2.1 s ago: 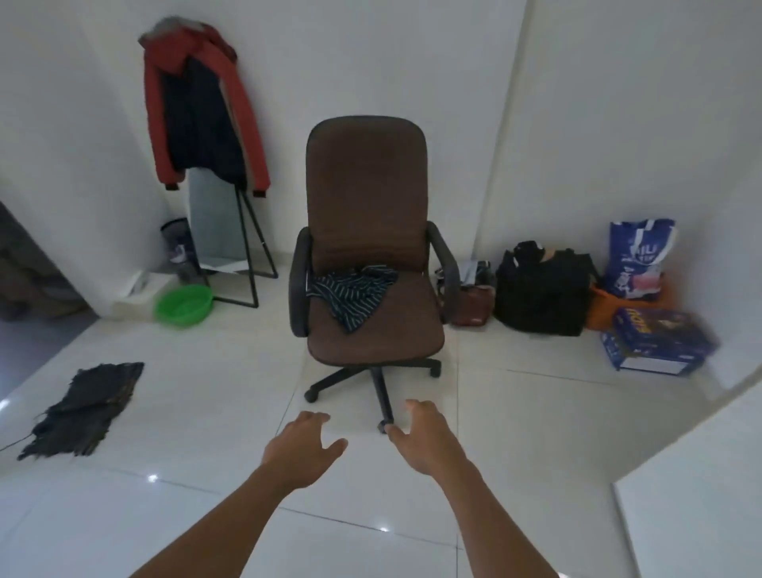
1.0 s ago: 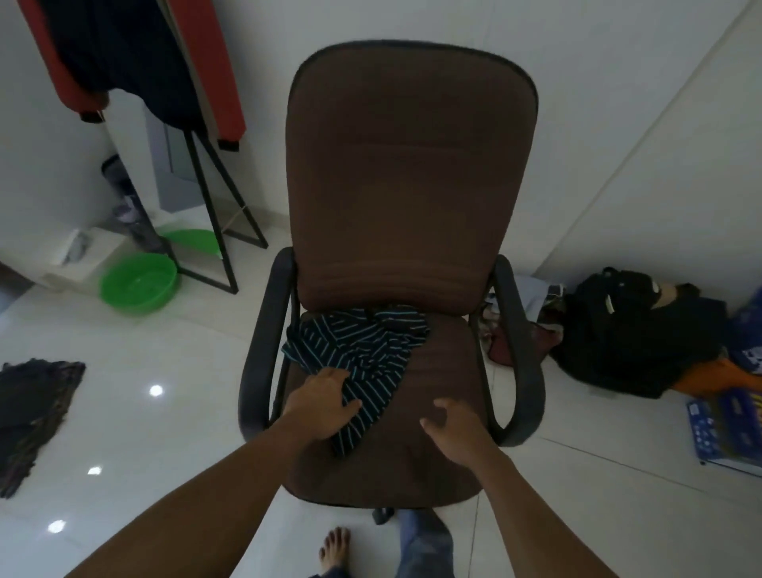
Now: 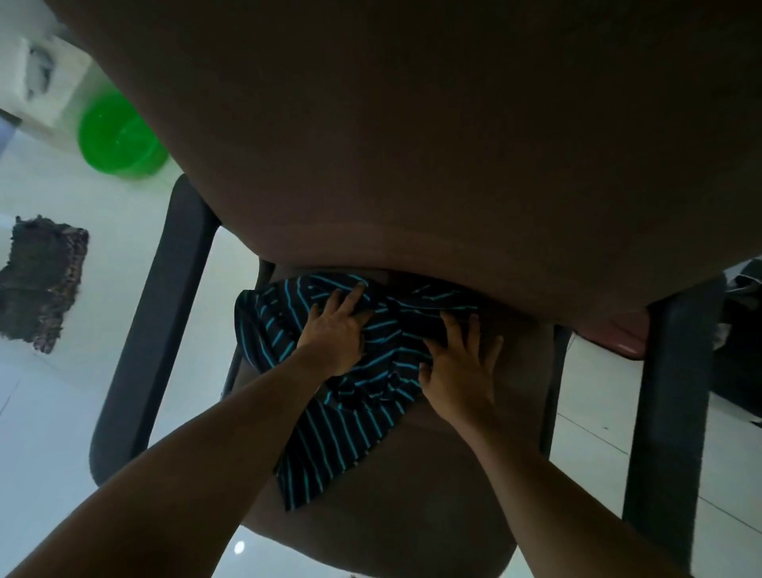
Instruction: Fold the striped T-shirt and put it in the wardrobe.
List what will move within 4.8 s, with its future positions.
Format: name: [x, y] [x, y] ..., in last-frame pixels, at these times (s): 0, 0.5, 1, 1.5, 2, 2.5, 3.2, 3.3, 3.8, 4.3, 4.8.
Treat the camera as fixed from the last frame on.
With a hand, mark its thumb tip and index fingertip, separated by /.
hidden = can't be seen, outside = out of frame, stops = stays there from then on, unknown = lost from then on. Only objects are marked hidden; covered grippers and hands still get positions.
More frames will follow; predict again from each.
black T-shirt with blue stripes: [355, 369] [346, 382] [318, 474] hidden hidden hidden hidden hidden hidden hidden hidden
left hand: [364, 336]/[371, 303] [334, 323]/[346, 319] [233, 380]/[253, 409] unknown
right hand: [419, 360]/[423, 333] [464, 341]/[456, 313] [519, 433]/[512, 429] unknown

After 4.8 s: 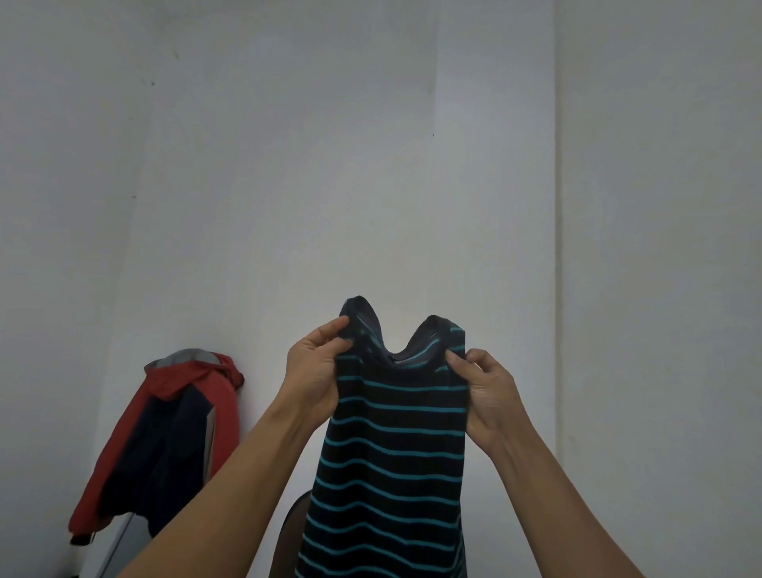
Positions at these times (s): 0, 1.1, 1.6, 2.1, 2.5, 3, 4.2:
black T-shirt with blue stripes: [393, 459] [388, 539] outside outside outside outside outside
left hand: [350, 343]/[353, 322] [347, 404]/[340, 365] [364, 479]/[362, 451] [360, 541]/[365, 534] outside outside outside
right hand: [443, 356]/[454, 359] [442, 398]/[441, 381] [425, 473]/[419, 469] [411, 544]/[398, 550] outside outside outside

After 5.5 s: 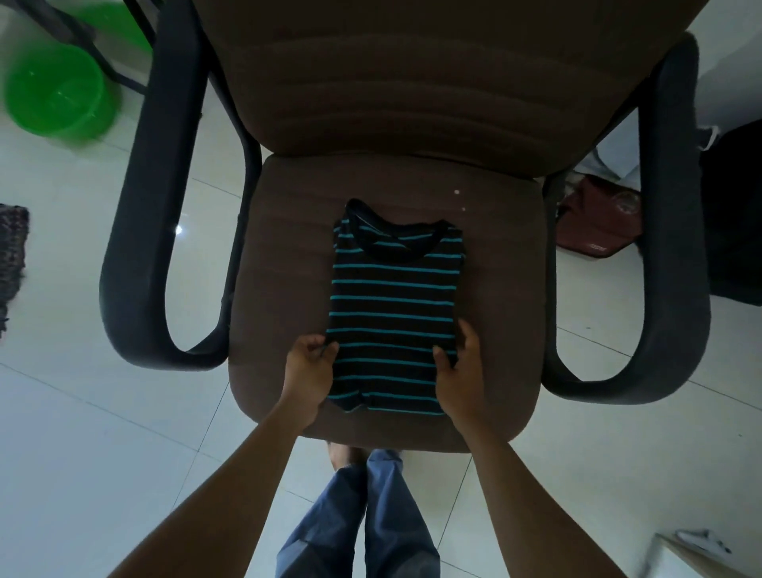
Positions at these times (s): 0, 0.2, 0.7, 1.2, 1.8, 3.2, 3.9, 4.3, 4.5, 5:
black T-shirt with blue stripes: [393, 312] [394, 315] [399, 387] outside outside hidden hidden hidden hidden hidden
left hand: [334, 345]/[327, 344] [363, 345]/[344, 310] [366, 395]/[371, 332] outside unknown
right hand: [434, 346]/[455, 317] [414, 359]/[442, 310] [439, 410]/[442, 347] outside unknown

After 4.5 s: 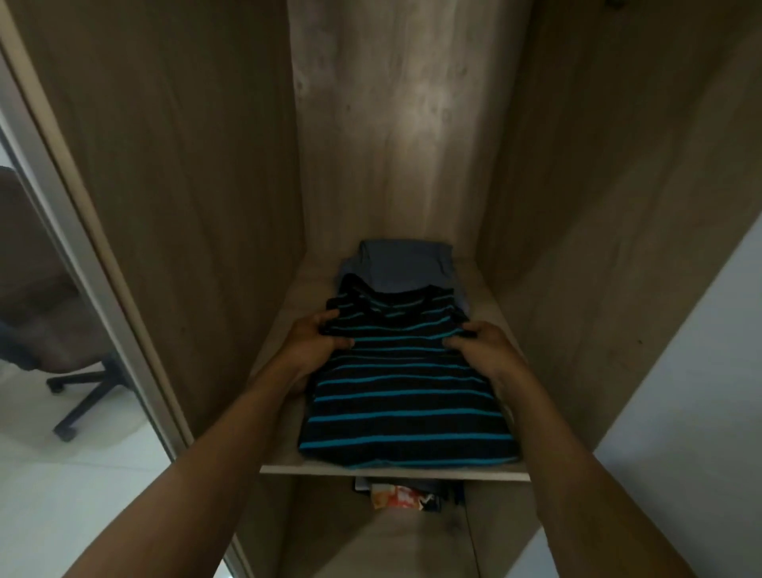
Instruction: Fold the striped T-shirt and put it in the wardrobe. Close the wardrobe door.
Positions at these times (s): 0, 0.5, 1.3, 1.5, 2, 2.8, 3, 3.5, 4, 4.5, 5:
white wardrobe door: [700, 429] [700, 429] [700, 429] [700, 429] [700, 429] hidden hidden hidden hidden [513, 68] [465, 227]
left hand: [358, 340]/[340, 311] [369, 317]/[342, 275] [393, 396]/[374, 383] [396, 421]/[374, 385] outside unknown
right hand: [440, 338]/[450, 326] [458, 320]/[476, 300] [437, 382]/[444, 365] [438, 384]/[445, 362] outside unknown

